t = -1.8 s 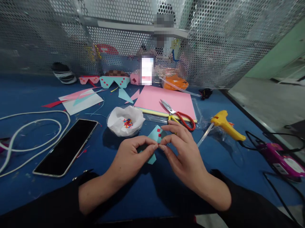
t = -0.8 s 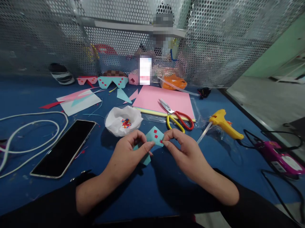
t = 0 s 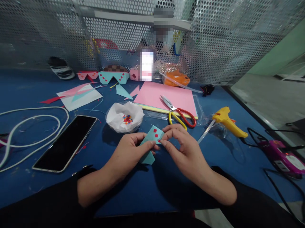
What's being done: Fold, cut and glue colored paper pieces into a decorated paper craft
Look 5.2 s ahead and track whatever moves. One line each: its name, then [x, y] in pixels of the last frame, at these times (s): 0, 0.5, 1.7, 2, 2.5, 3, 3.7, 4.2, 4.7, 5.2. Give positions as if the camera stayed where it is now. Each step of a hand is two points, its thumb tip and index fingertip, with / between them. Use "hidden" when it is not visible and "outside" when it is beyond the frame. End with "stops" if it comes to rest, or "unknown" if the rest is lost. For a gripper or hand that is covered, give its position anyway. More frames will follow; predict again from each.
light blue paper glasses: [150, 140] [151, 141] [147, 145] [150, 143] [149, 143] [149, 143] [148, 145] [153, 140] [156, 142] [158, 149]
small red paper diamond: [159, 141] [159, 141] [156, 143] [157, 144] hidden hidden hidden [159, 140] [161, 146] [163, 152]
left hand: [159, 140]/[158, 147] [161, 142]/[159, 147] [159, 142]/[156, 148] [158, 134]/[157, 147] [161, 143]/[155, 151] [161, 142]/[154, 152] [160, 145]/[154, 152] [157, 135]/[152, 145] [159, 141]/[155, 151] [161, 145]/[157, 154]
right hand: [165, 140]/[163, 144] [164, 141]/[163, 144] [163, 140]/[159, 136] [165, 139]/[162, 135] [164, 140]/[160, 136] [165, 139]/[162, 135] [163, 141]/[160, 137] [167, 135]/[166, 131] [159, 143]/[161, 134] [165, 134]/[166, 124]

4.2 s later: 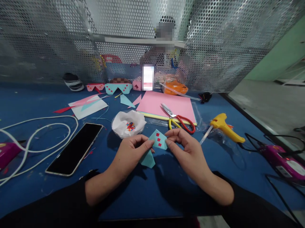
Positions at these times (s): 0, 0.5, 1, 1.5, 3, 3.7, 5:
light blue paper glasses: [154, 144] [157, 147] [159, 153] [157, 146] [154, 149] [151, 152] [151, 139]
yellow hot glue gun: [225, 128] [225, 128] [225, 128] [225, 128] [220, 123] [171, 138] [182, 158]
small red paper diamond: [160, 145] [162, 151] [164, 156] [164, 152] [160, 157] [156, 163] [156, 150]
left hand: [157, 140]/[154, 149] [160, 146]/[156, 155] [161, 150]/[158, 158] [149, 137]/[149, 129] [145, 136]/[145, 139] [147, 138]/[147, 145] [147, 137]/[151, 141]
right hand: [167, 140]/[166, 137] [160, 147]/[161, 139] [165, 139]/[166, 130] [167, 140]/[164, 136] [225, 130]/[223, 128] [157, 148]/[158, 142] [165, 158]/[166, 151]

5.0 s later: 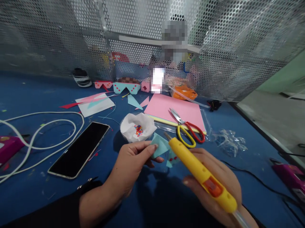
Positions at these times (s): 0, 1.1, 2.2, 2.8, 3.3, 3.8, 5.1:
yellow hot glue gun: [203, 174] [190, 175] stops
left hand: [161, 145]/[163, 149] [160, 146]/[164, 144] stops
right hand: [182, 171]/[182, 163] [172, 173]/[181, 175] [172, 173]/[180, 174] [173, 172]/[182, 175] stops

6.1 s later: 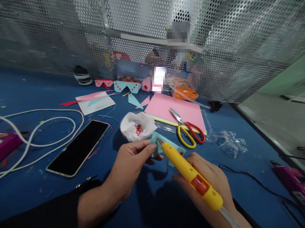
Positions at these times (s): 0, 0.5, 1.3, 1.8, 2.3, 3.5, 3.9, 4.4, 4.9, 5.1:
light blue paper glasses: [166, 142] [166, 142] [167, 147] [172, 157] [180, 175] [137, 223] [137, 224] [116, 150] [84, 123] [85, 125]
yellow hot glue gun: [192, 175] [192, 173] [238, 145] [233, 135] [237, 140] stops
small red paper diamond: hidden hidden [170, 158] [176, 168] [181, 191] hidden outside [123, 163] [99, 132] [100, 135]
left hand: [159, 144]/[164, 142] [159, 143]/[163, 141] [160, 145]/[162, 146] [167, 151]/[167, 152] [171, 168]/[176, 182] [125, 215]/outside [123, 209]/outside [98, 148]/[99, 150] [67, 127]/[61, 129] [69, 127]/[64, 130]
right hand: [175, 171]/[186, 179] [173, 172]/[186, 178] [223, 146]/[213, 146] [231, 138]/[236, 138] [236, 134]/[234, 132] [105, 142]/[112, 144] [189, 65]/[187, 85] [174, 108]/[174, 109] [140, 127]/[143, 132] [141, 129]/[144, 133]

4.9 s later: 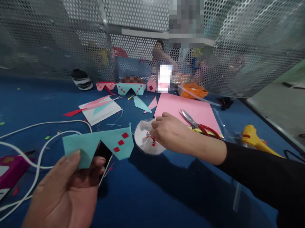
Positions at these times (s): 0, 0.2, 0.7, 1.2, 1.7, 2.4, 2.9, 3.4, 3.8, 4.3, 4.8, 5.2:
light blue paper glasses: [99, 142] [101, 144] [103, 144] [106, 142] [132, 147] [200, 163] [183, 145] [189, 152] [188, 150] [190, 155] [189, 155] [194, 161]
small red paper diamond: [117, 149] [119, 154] [122, 154] [122, 150] [143, 157] [207, 178] [191, 159] [197, 167] [195, 165] [197, 170] [197, 169] [202, 177]
small red paper diamond: hidden hidden hidden [153, 132] [178, 132] [213, 148] [206, 168] [187, 188] [188, 189] [199, 193] [217, 200] [214, 163]
left hand: [82, 150]/[76, 155] [84, 150]/[79, 156] [88, 150]/[83, 155] [91, 151]/[85, 155] [120, 152]/[117, 152] [192, 158]/[193, 160] [173, 147]/[173, 147] [180, 151]/[179, 151] [179, 150]/[177, 148] [182, 153]/[181, 152] [183, 154]/[178, 151] [188, 161]/[187, 158]
right hand: [155, 136]/[159, 141] [156, 138]/[160, 142] [156, 138]/[159, 142] [156, 131]/[155, 134] [179, 134]/[180, 136] [219, 149]/[216, 154] [211, 168]/[210, 172] [202, 180]/[198, 184] [193, 187]/[189, 188] [191, 184]/[192, 188] [216, 196]/[214, 196] [217, 161]/[215, 167]

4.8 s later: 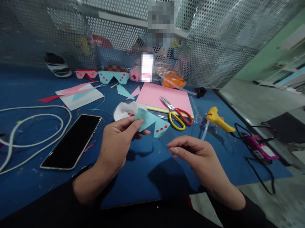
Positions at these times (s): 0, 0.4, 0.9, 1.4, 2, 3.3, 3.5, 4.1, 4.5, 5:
light blue paper glasses: [153, 121] [156, 125] [158, 130] [161, 130] [154, 127] [155, 127] [155, 128] [156, 133] stops
small red paper diamond: [158, 131] [161, 136] [166, 141] hidden hidden hidden hidden hidden hidden hidden
small red paper diamond: [170, 149] [165, 119] [158, 125] [160, 125] [155, 127] [155, 129] [155, 129] [157, 129] [154, 128] [153, 127]
left hand: [147, 120]/[145, 120] [151, 125]/[152, 124] [155, 129]/[153, 126] [158, 132]/[160, 132] [155, 130]/[156, 128] [155, 130]/[155, 131] [156, 130]/[156, 132] [156, 131]/[151, 122] [156, 132]/[156, 123] [158, 135]/[157, 126]
right hand: [171, 149]/[170, 148] [168, 120]/[166, 123] [161, 124]/[159, 126] [163, 123]/[161, 126] [160, 126]/[159, 124] [157, 126]/[158, 129] [158, 127]/[159, 132] [160, 127]/[161, 131] [159, 126]/[159, 130] [157, 126]/[158, 130]

